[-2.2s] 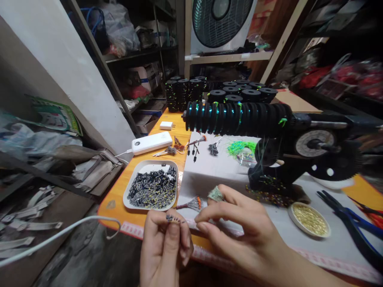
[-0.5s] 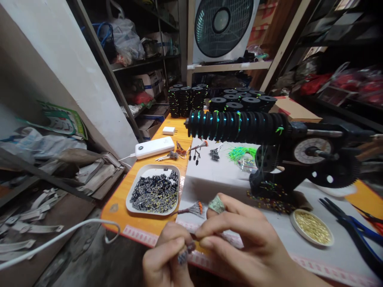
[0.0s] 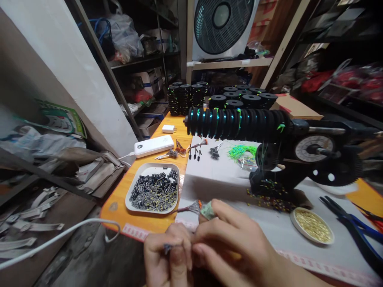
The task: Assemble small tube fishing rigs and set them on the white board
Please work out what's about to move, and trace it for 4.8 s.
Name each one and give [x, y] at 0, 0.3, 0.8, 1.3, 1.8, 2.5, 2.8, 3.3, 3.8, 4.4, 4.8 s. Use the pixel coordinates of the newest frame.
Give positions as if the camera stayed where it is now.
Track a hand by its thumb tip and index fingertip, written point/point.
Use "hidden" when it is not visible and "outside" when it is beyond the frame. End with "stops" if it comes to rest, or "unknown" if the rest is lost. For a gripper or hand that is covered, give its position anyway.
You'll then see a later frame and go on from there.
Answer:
bundle of dark stopper beads on wires: [155, 254] [141, 254] [135, 253] [53, 273] [153, 189] [143, 193] [157, 199] [168, 215] [137, 203] [154, 202] [160, 197]
right hand: [204, 234]/[199, 246] [206, 245]/[193, 247] [201, 248]/[194, 247] [215, 248]/[198, 241] [201, 233]/[195, 242] [208, 229]/[197, 241] [209, 226]/[199, 238] [215, 232]/[214, 248] [216, 229]/[213, 244] [214, 224]/[214, 241] [211, 220]/[208, 232]

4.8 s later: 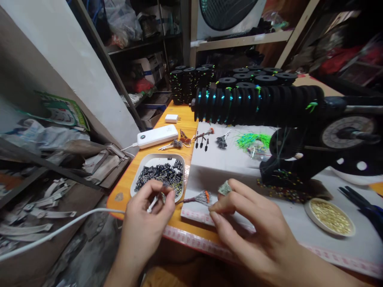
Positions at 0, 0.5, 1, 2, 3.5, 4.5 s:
bundle of dark stopper beads on wires: [165, 188] [180, 211] [180, 213] [184, 218] [171, 199] [201, 217]
small gold-tipped tube: hidden hidden hidden [202, 224] [220, 144] hidden
left hand: [171, 191]/[168, 197] [204, 219]/[187, 234] [205, 221]/[189, 237] [206, 222]/[194, 230] [183, 204]/[187, 212] [205, 218]/[203, 226]
right hand: [221, 212]/[218, 225] [221, 225]/[219, 241] [225, 225]/[221, 241] [211, 225]/[200, 224] [216, 232]/[204, 233] [214, 215]/[208, 225]

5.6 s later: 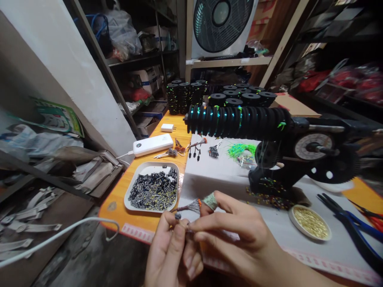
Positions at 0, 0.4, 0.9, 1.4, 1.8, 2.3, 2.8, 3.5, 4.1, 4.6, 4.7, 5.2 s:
bundle of dark stopper beads on wires: [178, 216] [157, 234] [170, 199] [181, 200] [178, 213] [173, 212] [163, 217] [169, 217] [172, 213] [171, 205] [185, 211] [187, 213]
bundle of orange stopper beads on wires: [194, 206] [194, 206] [194, 206] [191, 201] [189, 215] [179, 216] [168, 222] [174, 221] [179, 217] [179, 205] [193, 209] [185, 207]
left hand: [183, 220]/[182, 231] [160, 232]/[168, 253] [181, 200]/[179, 200] [188, 202]/[189, 207] [199, 216]/[192, 223] [196, 218]/[192, 223] [185, 224]/[180, 233] [189, 226]/[184, 241] [194, 220]/[186, 225] [174, 206]/[177, 205] [186, 214]/[193, 203] [194, 220]/[192, 231]
right hand: [202, 230]/[191, 234] [209, 231]/[204, 239] [216, 203]/[216, 212] [210, 209]/[208, 212] [203, 217]/[199, 218] [204, 223]/[201, 229] [205, 220]/[200, 226] [206, 226]/[201, 229] [206, 224]/[202, 231] [222, 200]/[218, 206] [220, 204]/[222, 212] [206, 210]/[199, 217]

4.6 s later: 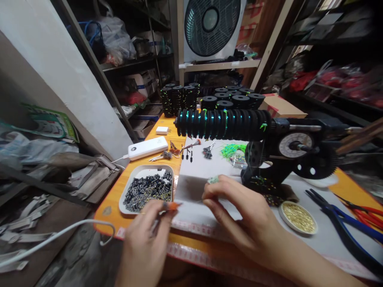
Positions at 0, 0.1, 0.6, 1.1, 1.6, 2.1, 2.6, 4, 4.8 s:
bundle of dark stopper beads on wires: [165, 207] [179, 212] [179, 214] [180, 214] [173, 211] [173, 213] [175, 214] [182, 216] [171, 217]
bundle of orange stopper beads on wires: [172, 206] [186, 210] [176, 209] stops
left hand: [167, 208]/[171, 206] [180, 216]/[186, 204] [185, 220]/[183, 231] [190, 220]/[186, 230] [178, 215]/[176, 238] [181, 219]/[184, 231] [186, 220]/[183, 234] [188, 221]/[185, 235] [173, 221]/[173, 240]
right hand: [211, 199]/[207, 205] [209, 204]/[210, 211] [196, 210]/[190, 217] [199, 218]/[193, 225] [203, 208]/[201, 218] [202, 212]/[201, 225] [196, 224]/[186, 225] [196, 214]/[194, 224] [198, 223]/[192, 222]

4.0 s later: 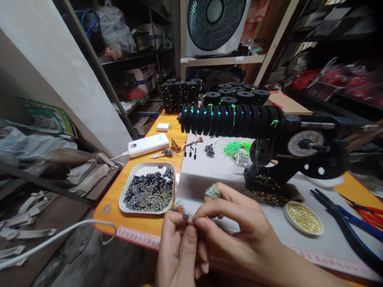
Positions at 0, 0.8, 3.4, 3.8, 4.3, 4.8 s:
bundle of dark stopper beads on wires: [186, 216] [174, 218] [124, 206] [146, 201] [173, 195] [166, 234]
left hand: [193, 222]/[188, 235] [177, 221]/[177, 242] [139, 193]/[139, 179] [166, 167]/[162, 168] [178, 195]/[173, 193] [182, 230]/[180, 227]
right hand: [201, 215]/[199, 225] [203, 224]/[197, 223] [202, 229]/[191, 228] [206, 224]/[196, 235] [205, 219]/[201, 230] [213, 234]/[214, 255]

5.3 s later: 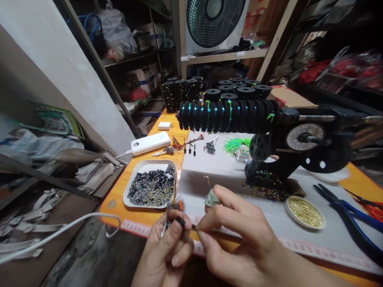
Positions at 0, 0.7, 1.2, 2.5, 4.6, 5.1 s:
small gold-tipped tube: [207, 179] [207, 180] [208, 181] [209, 181] hidden [204, 155]
small black tube connector: [181, 222] [181, 222] [182, 222] [182, 223] [185, 173] [201, 151]
right hand: [208, 227]/[208, 247] [208, 227]/[206, 244] [210, 227]/[207, 244] [209, 228]/[208, 247] [200, 176]/[182, 168] [194, 225]/[197, 239]

